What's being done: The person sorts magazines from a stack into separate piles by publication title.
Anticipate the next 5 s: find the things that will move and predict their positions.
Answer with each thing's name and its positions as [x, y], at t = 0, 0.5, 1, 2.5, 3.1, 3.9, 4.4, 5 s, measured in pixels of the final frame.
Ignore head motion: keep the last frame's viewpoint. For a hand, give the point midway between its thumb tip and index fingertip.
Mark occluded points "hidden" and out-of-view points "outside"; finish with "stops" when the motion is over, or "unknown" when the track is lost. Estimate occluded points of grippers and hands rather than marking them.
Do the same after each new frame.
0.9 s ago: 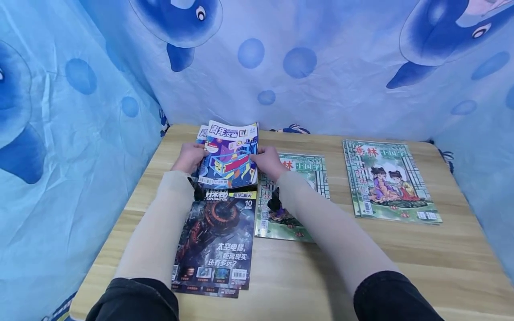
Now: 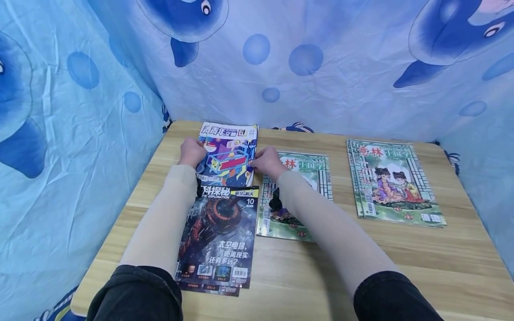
left hand: [197, 149] [203, 145] [237, 144] [261, 178] [265, 175] [265, 174] [269, 178] [268, 180]
right hand: [246, 160] [260, 153] [285, 150] [334, 189] [329, 190] stops

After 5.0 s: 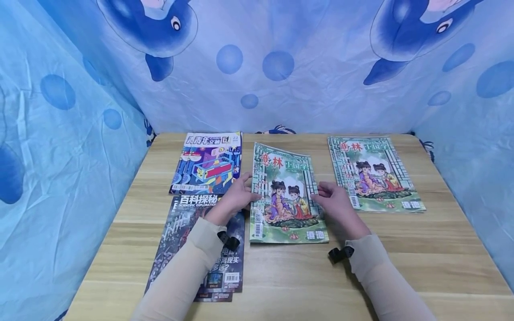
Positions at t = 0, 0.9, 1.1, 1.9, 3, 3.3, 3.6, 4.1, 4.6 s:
green magazine with two cartoon girls: [286, 194] [309, 186] [316, 184] [335, 180] [374, 174] [380, 172] stops
left hand: [254, 184] [274, 178] [281, 176] [300, 170] [335, 169] [343, 171] [344, 171] [348, 183] [347, 184]
right hand: [313, 189] [335, 186] [342, 183] [363, 179] [399, 172] [405, 170] stops

